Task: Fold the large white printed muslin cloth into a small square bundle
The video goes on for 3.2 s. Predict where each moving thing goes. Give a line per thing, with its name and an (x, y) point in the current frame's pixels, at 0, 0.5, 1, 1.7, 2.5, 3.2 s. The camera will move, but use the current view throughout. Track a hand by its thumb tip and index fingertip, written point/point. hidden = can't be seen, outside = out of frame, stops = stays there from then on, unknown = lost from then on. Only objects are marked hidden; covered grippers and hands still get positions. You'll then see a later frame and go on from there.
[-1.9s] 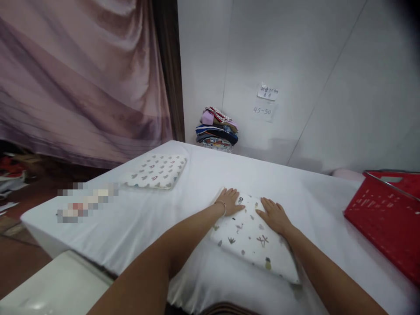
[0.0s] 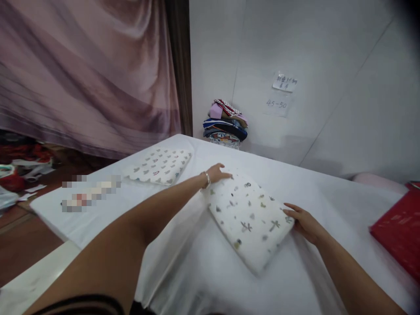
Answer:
left hand: (232, 178)/(225, 170) (216, 177)/(211, 172) unknown
right hand: (283, 211)/(283, 205) (279, 206)/(276, 207) (277, 233)/(276, 223) (285, 263)/(286, 247) (281, 270)/(283, 248) (277, 191)/(277, 192)

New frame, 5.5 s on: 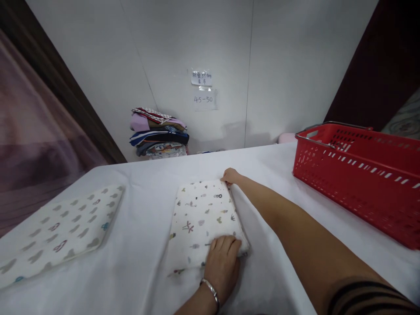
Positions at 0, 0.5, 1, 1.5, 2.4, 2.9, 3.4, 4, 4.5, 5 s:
left hand: (231, 259)/(242, 245) (231, 259)/(242, 246) (231, 258)/(241, 246) (235, 256)/(242, 249) (198, 191)/(193, 183) (199, 192)/(193, 184) unknown
right hand: (221, 181)/(223, 182) (221, 180)/(221, 179) (226, 179)/(226, 179) (220, 181)/(220, 178) (208, 197)/(214, 184) (204, 192)/(211, 180) (205, 194)/(212, 182) (217, 233)/(217, 212) (228, 262)/(219, 241) (228, 262)/(217, 244)

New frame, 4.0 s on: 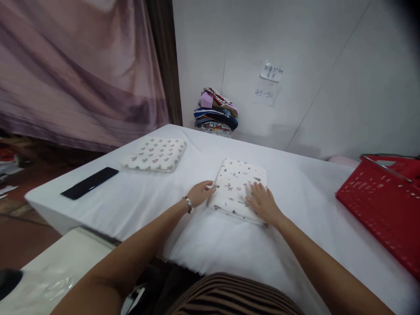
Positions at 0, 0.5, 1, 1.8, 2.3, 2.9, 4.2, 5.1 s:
white muslin cloth with small mixed prints: (240, 186) (240, 187) (240, 187) (239, 187) (240, 190) (238, 190) (241, 189) (231, 181)
left hand: (214, 190)/(213, 184) (217, 205)/(215, 192) (210, 204)/(211, 197) (238, 205)/(235, 190) stops
right hand: (248, 198)/(250, 187) (248, 221)/(246, 205) (248, 221)/(244, 206) (238, 197)/(236, 183) (225, 169)/(230, 162) (225, 166)/(229, 160) (269, 172)/(272, 170) (259, 189)/(261, 193)

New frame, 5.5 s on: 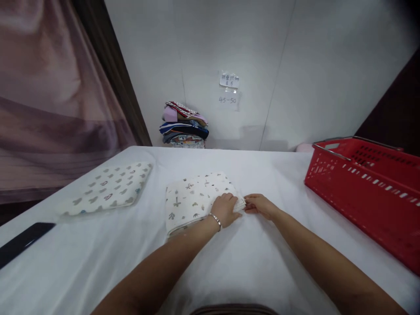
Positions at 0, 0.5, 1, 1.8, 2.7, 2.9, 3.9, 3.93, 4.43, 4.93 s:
left hand: (240, 214)/(238, 202) (233, 199)/(232, 196) (235, 201)/(236, 194) (243, 213)/(243, 206) (175, 226)/(169, 243) (178, 224)/(170, 237) (200, 231)/(196, 211) (200, 231)/(196, 211) (200, 233)/(196, 212) (197, 192)/(189, 183)
right hand: (245, 199)/(243, 200) (242, 202)/(241, 204) (240, 201)/(243, 200) (245, 202)/(245, 197) (244, 207)/(245, 200) (244, 207)/(244, 200) (243, 208)/(240, 193) (240, 207)/(237, 192) (212, 195)/(218, 183) (212, 196)/(217, 184)

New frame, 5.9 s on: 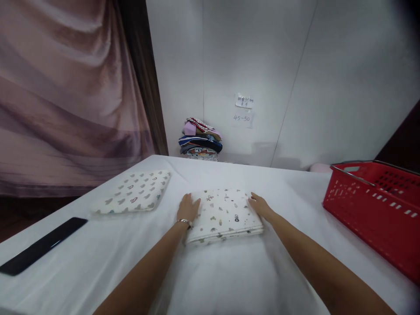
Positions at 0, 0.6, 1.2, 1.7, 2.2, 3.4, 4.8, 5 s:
left hand: (200, 199)/(192, 194) (200, 207)/(190, 201) (197, 209)/(187, 202) (204, 210)/(198, 198) (213, 219)/(209, 206) (192, 219)/(183, 219) (248, 239)/(247, 245) (249, 244)/(248, 249)

